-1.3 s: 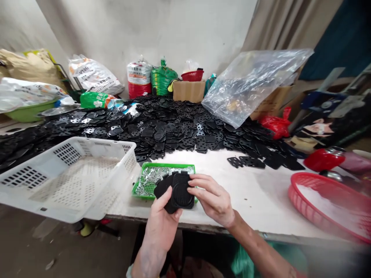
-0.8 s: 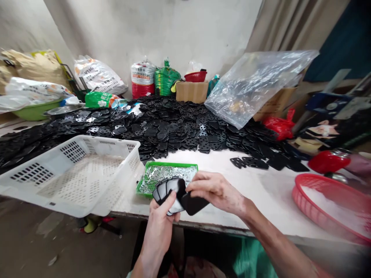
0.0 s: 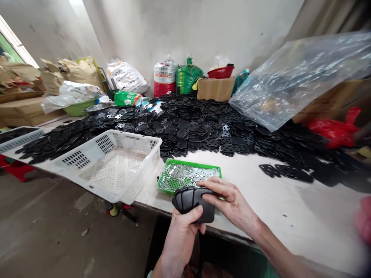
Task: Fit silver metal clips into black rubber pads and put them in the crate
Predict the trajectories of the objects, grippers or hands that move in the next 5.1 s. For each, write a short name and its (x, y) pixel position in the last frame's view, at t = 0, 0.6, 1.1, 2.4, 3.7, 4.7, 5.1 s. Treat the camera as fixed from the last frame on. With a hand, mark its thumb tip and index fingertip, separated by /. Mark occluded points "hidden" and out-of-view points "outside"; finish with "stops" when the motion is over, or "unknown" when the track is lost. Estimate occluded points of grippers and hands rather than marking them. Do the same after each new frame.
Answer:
black rubber pad: (203, 205) (176, 200) (177, 202) (181, 205) (213, 222) (254, 205) (254, 205)
black rubber pad: (188, 199) (161, 195) (163, 196) (166, 198) (195, 204) (197, 202) (191, 202)
black rubber pad: (180, 200) (154, 196) (155, 197) (159, 198) (188, 201) (181, 194) (176, 196)
black rubber pad: (174, 202) (150, 198) (151, 199) (155, 200) hidden (174, 195) (168, 197)
left hand: (200, 204)/(197, 193) (176, 197)/(166, 188) (176, 198)/(167, 188) (180, 202)/(169, 191) (208, 217)/(198, 198) (196, 195)/(193, 195) (193, 198)/(185, 198)
right hand: (203, 193)/(196, 186) (204, 199)/(204, 195) (209, 206)/(215, 213) (201, 176)/(200, 179) (223, 208)/(212, 198) (222, 178)/(217, 181) (206, 176)/(207, 180)

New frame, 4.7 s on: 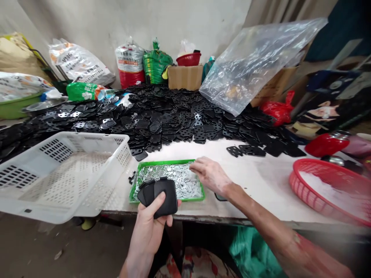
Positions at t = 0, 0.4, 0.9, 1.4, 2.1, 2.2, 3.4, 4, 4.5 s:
black rubber pad: (166, 197) (160, 199) (165, 200) (166, 202) (183, 216) (199, 201) (232, 190) stops
black rubber pad: (150, 193) (144, 197) (148, 197) (149, 197) (166, 205) (169, 211) (144, 204) (142, 205) (143, 200)
black rubber pad: (141, 196) (135, 200) (138, 200) (140, 199) (157, 205) (154, 202) (124, 204) (122, 206) (123, 202)
left hand: (165, 191)/(163, 190) (162, 195)/(156, 195) (166, 193)/(161, 196) (167, 195)/(161, 192) (177, 204)/(177, 205) (162, 197)/(174, 201) (144, 200)/(141, 202) (142, 202)/(139, 207) (142, 197)/(140, 196)
right hand: (193, 167)/(190, 171) (180, 168)/(181, 171) (172, 181)/(171, 183) (179, 183)/(168, 174) (187, 196)/(179, 195) (203, 181)/(196, 179) (164, 175)/(165, 178) (167, 176)/(167, 176) (169, 168)/(166, 170)

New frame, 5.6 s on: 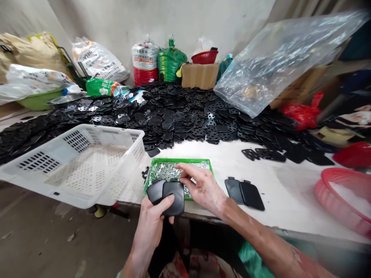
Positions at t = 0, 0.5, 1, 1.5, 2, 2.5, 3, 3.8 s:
black rubber pad: (174, 198) (188, 222) (254, 193) (270, 195) stops
black rubber pad: (155, 192) (175, 203) (179, 201) (177, 198) (154, 198) (151, 200) (160, 202) (183, 206)
left hand: (175, 193)/(173, 197) (187, 213)/(188, 205) (170, 188)/(181, 192) (173, 191)/(172, 189) (149, 191)/(151, 187) (148, 192)/(151, 189) (160, 195)/(163, 188) (181, 197)/(185, 192)
right hand: (183, 178)/(173, 168) (196, 205)/(185, 199) (253, 177)/(245, 178) (252, 174)/(245, 175) (179, 168)/(175, 170) (173, 176)/(173, 178) (168, 177)/(167, 179) (184, 191)/(178, 183)

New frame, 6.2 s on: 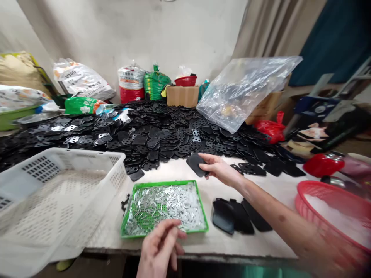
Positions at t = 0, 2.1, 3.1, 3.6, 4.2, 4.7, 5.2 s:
black rubber pad: (197, 164) (148, 229) (161, 239) (161, 242) (162, 246) outside (169, 258)
left hand: (175, 226)/(178, 222) (144, 225)/(149, 218) (160, 231)/(164, 221) (160, 233)/(162, 224) (162, 236)/(163, 223) (173, 268)/(179, 248) (166, 241)/(164, 234)
right hand: (199, 167)/(193, 158) (173, 201)/(167, 211) (165, 211)/(157, 201) (171, 215)/(158, 199) (178, 222)/(157, 202) (170, 255)/(163, 254) (180, 223)/(169, 216)

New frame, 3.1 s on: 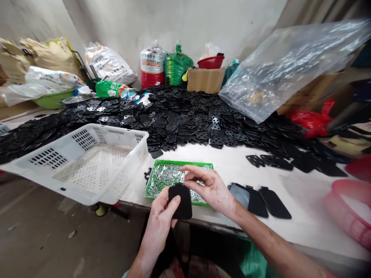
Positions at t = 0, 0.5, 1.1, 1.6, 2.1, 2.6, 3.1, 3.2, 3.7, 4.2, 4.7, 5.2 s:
black rubber pad: (180, 202) (180, 204) (180, 207) (190, 233) (187, 216) (183, 197) (187, 192) (184, 190) (182, 188) (182, 194) (185, 203) (156, 192)
black perforated plate: (254, 161) (254, 161) (254, 161) (254, 161) (254, 161) (255, 158) (247, 166) (243, 161) (196, 182) (180, 185) (181, 195) (155, 187)
left hand: (180, 195)/(183, 189) (180, 197)/(181, 192) (181, 200)/(181, 192) (191, 222)/(196, 211) (185, 203)/(182, 199) (183, 193)/(180, 191) (184, 187)/(188, 183) (183, 187)/(186, 181) (186, 186)/(184, 179) (184, 191)/(183, 183) (183, 197)/(186, 193) (152, 184)/(155, 183)
right hand: (186, 180)/(179, 171) (191, 185)/(180, 170) (196, 192)/(178, 173) (191, 210)/(183, 210) (199, 191)/(188, 186) (252, 160)/(257, 160) (249, 161)/(247, 159) (246, 158)/(241, 155) (198, 188)/(194, 175) (189, 188)/(186, 177) (185, 188)/(182, 189) (206, 169)/(202, 172)

